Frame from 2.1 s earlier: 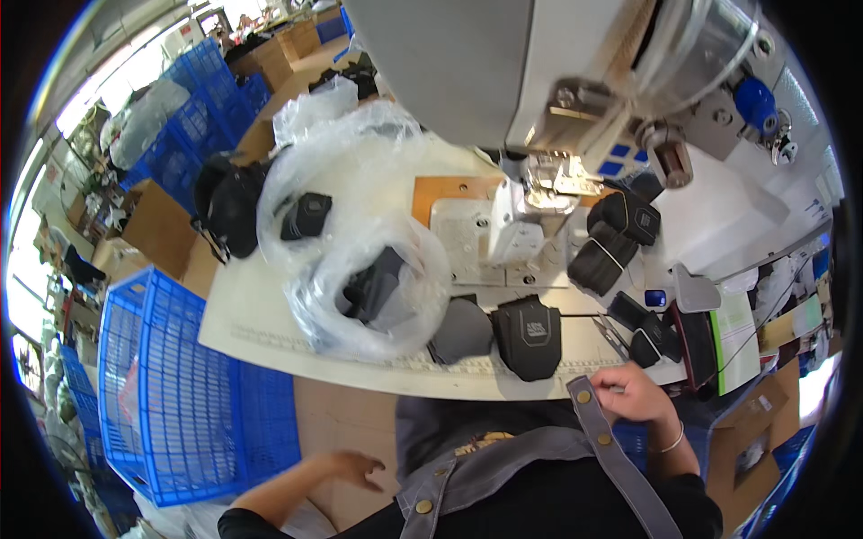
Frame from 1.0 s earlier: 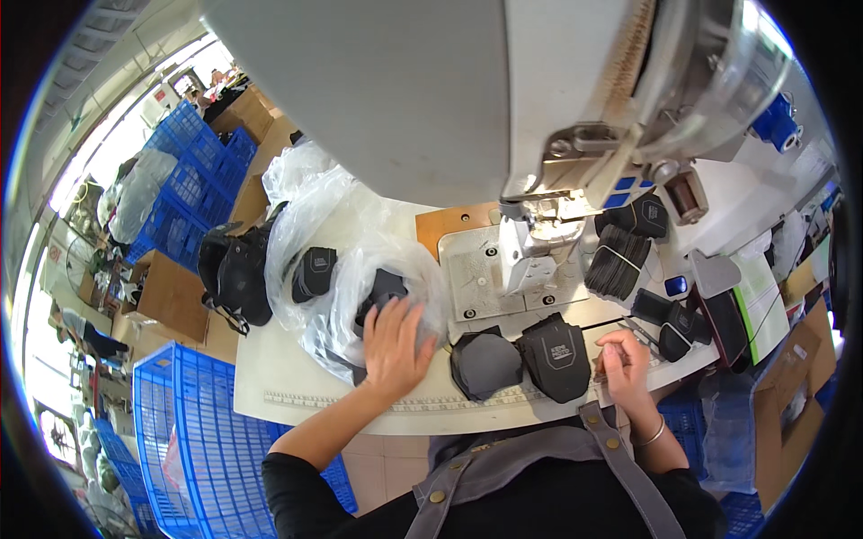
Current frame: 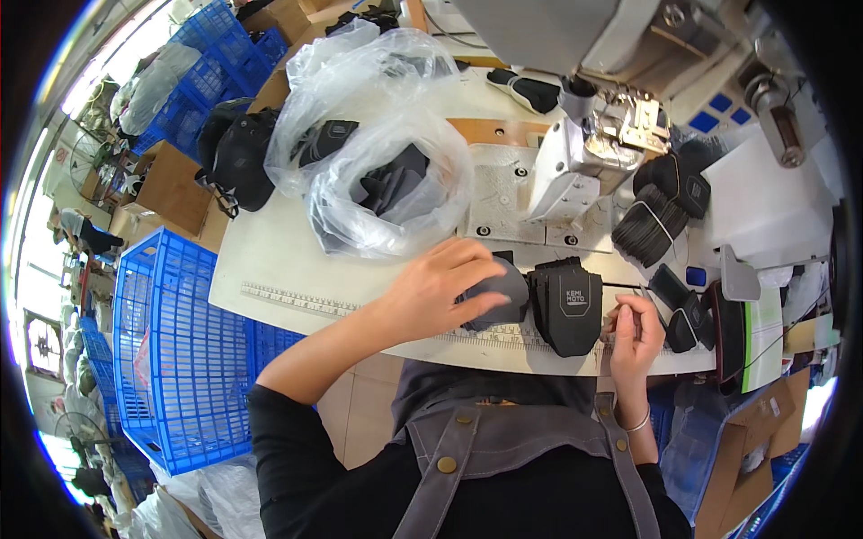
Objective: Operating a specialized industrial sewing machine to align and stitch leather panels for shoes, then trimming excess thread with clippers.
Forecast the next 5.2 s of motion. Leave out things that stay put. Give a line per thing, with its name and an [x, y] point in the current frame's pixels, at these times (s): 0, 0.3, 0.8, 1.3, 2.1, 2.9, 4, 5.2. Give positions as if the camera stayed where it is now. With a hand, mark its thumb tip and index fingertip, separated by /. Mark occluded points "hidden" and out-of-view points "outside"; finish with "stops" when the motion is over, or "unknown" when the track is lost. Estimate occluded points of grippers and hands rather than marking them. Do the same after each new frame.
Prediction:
stack of gray lining pieces: [498, 292] [501, 295] [497, 295] [500, 295] [483, 285] [399, 313] [441, 299] [488, 287]
stack of plain black fabric pieces: hidden hidden hidden [505, 260] [505, 260] [485, 291] hidden hidden
left hand: [489, 313]/[502, 269] [498, 310]/[520, 252] [491, 304]/[477, 259] [487, 295]/[484, 262] [473, 303]/[464, 252] [378, 326]/[401, 283] [419, 276]/[459, 263] [478, 292]/[494, 249]
right hand: [621, 308]/[615, 303] [626, 311]/[626, 288] [621, 317]/[618, 306] [623, 316]/[618, 310] [620, 319]/[614, 311] [501, 290]/[492, 249] [495, 334]/[477, 309] [590, 313]/[604, 271]

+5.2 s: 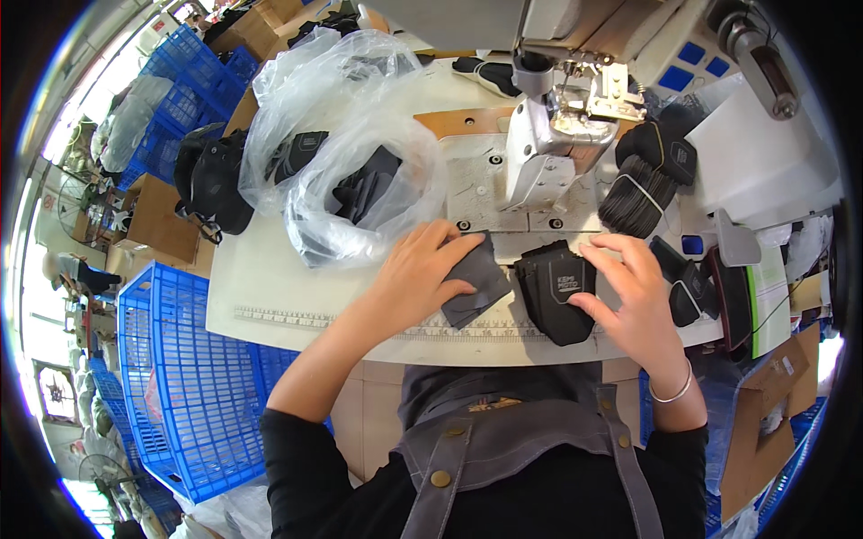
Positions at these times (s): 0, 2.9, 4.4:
black leather panel with logo: [562, 292] [471, 270] [471, 270]
metal thread clippers: [650, 286] [650, 286] [649, 240]
thin black sewing thread: hidden [517, 100] [594, 167]
left hand: [466, 288]/[476, 241] [513, 112]/[480, 91] [553, 175]/[574, 155]

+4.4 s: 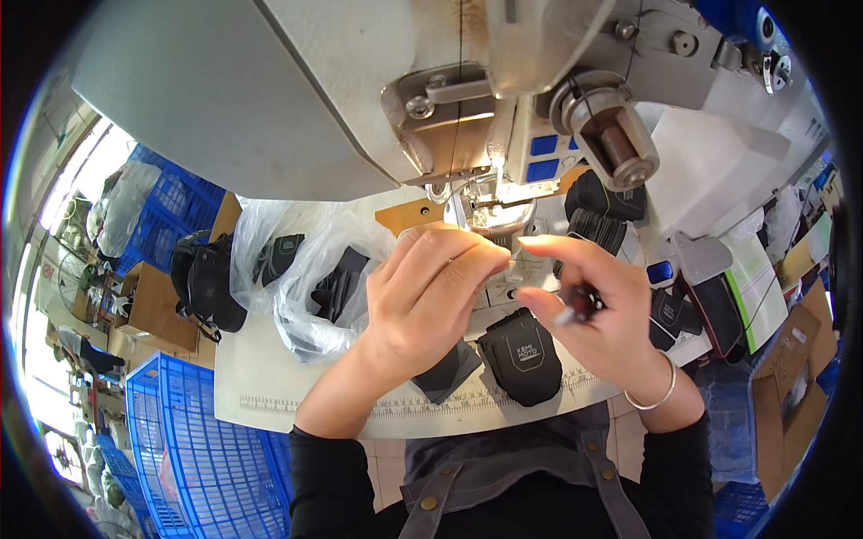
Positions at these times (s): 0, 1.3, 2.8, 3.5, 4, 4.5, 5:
metal thread clippers: [577, 305] [553, 283] [512, 219] [528, 213] [552, 223] stops
thin black sewing thread: [512, 252] [471, 233] [480, 188] [480, 200] [489, 188] [494, 188] [507, 207]
left hand: [479, 267]/[488, 250] [455, 255]/[450, 242] [446, 203]/[445, 187] [456, 215]/[457, 203] [459, 210]/[462, 195] [463, 221]/[464, 201] [478, 231]/[483, 215]
right hand: [530, 302]/[535, 253] [534, 302]/[555, 279] [512, 211]/[500, 191] [528, 211]/[527, 194] [536, 196]/[515, 184] [524, 209]/[517, 191] [519, 223]/[535, 217]

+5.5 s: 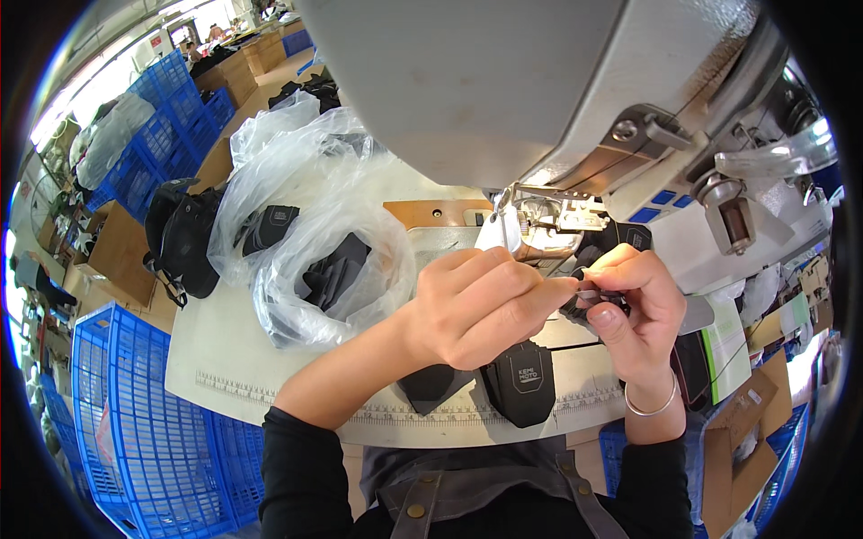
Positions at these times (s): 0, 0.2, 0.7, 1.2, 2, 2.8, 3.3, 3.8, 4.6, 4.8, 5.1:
metal thread clippers: [599, 298] [599, 303] [593, 305] [592, 306] [589, 302] [592, 303] [600, 281] [592, 267] stops
thin black sewing thread: [578, 278] [578, 282] [575, 284] [574, 285] [572, 281] [573, 283] [526, 214] [529, 208] stops
left hand: [533, 285]/[555, 278] [534, 293]/[561, 280] [536, 295]/[547, 290] [535, 290]/[551, 288] [534, 284]/[548, 287] [536, 291]/[543, 291] [499, 230]/[509, 209] [502, 232]/[512, 210] [502, 239]/[513, 211] stops
right hand: [582, 318]/[593, 278] [578, 318]/[591, 284] [573, 325]/[588, 290] [574, 328]/[589, 292] [570, 321]/[588, 293] [571, 319]/[587, 292] [582, 288]/[598, 266] [575, 278]/[593, 250] [575, 285]/[594, 254] [574, 286]/[593, 257] [568, 280]/[590, 248]

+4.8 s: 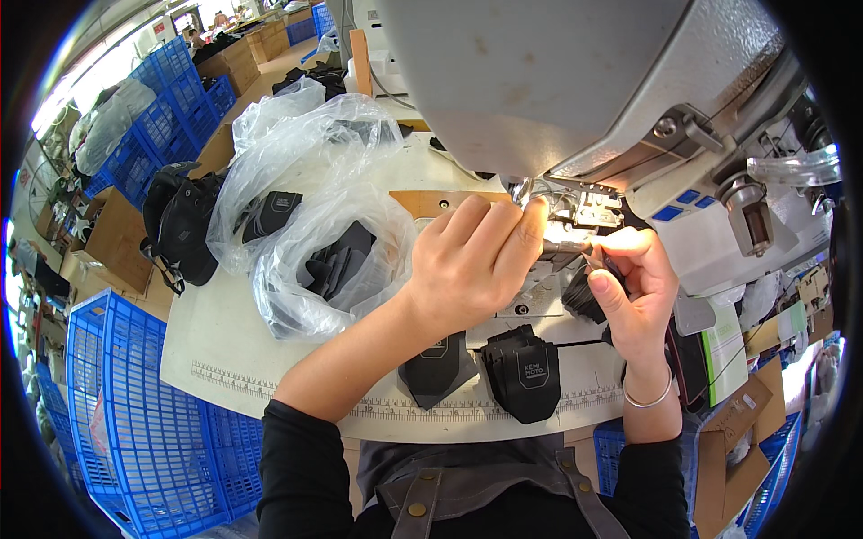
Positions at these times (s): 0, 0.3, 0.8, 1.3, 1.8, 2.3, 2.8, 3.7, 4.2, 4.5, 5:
black leather panel with logo: [431, 361] [431, 361] [431, 361] [431, 361] [431, 361] [431, 361] [431, 361] [441, 352] [466, 373] [528, 381] [548, 367]
metal thread clippers: [604, 265] [602, 263] [583, 242] [598, 333] [568, 264] [534, 250] [573, 337] [578, 366] [570, 347] [590, 344] [590, 344]
thin black sewing thread: [543, 199] [547, 197] [555, 196] [555, 288] [534, 245] [530, 276] hidden hidden hidden hidden hidden
left hand: [515, 230]/[530, 202] [514, 232]/[533, 201] [520, 234]/[535, 202] [508, 215]/[525, 198] [509, 226]/[498, 205] [524, 290]/[499, 288] [457, 462]/[442, 440] [444, 366]/[447, 313] [469, 357]/[463, 343] [530, 359]/[524, 350] [537, 347]/[557, 312]
right hand: [586, 281]/[605, 253] [581, 275]/[603, 244] [566, 245]/[562, 194] [567, 309]/[579, 285] [578, 284]/[600, 262] [550, 273]/[559, 248] [571, 344]/[581, 325] [560, 365]/[569, 330] [578, 358]/[583, 333] [563, 389]/[560, 367] [551, 377]/[548, 379]

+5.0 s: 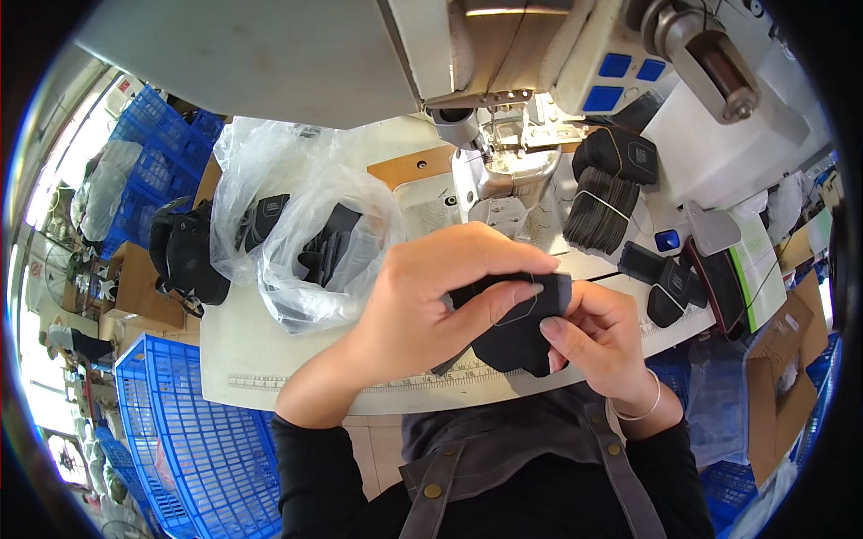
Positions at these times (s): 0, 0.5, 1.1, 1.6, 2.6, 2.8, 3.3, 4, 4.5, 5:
black leather panel with logo: [514, 321] [512, 324] [504, 332] [516, 327] [512, 326] [511, 328] [511, 329] [513, 327] [512, 304] [507, 276]
left hand: [518, 297]/[530, 254] [513, 299]/[504, 266] [518, 318]/[511, 269] [520, 307]/[500, 289] [520, 280]/[510, 276] [519, 278]/[508, 276] [520, 288]/[506, 277] [526, 307]/[522, 294] [520, 276]/[512, 283] [508, 248]/[499, 258]
right hand: [546, 326]/[546, 329] [546, 332]/[543, 333] [550, 339]/[543, 336] [557, 318]/[551, 314] [550, 323]/[540, 320] [549, 325]/[540, 320] [550, 324]/[539, 324] [549, 324]/[550, 326] [569, 326]/[555, 323] [565, 308]/[573, 276]

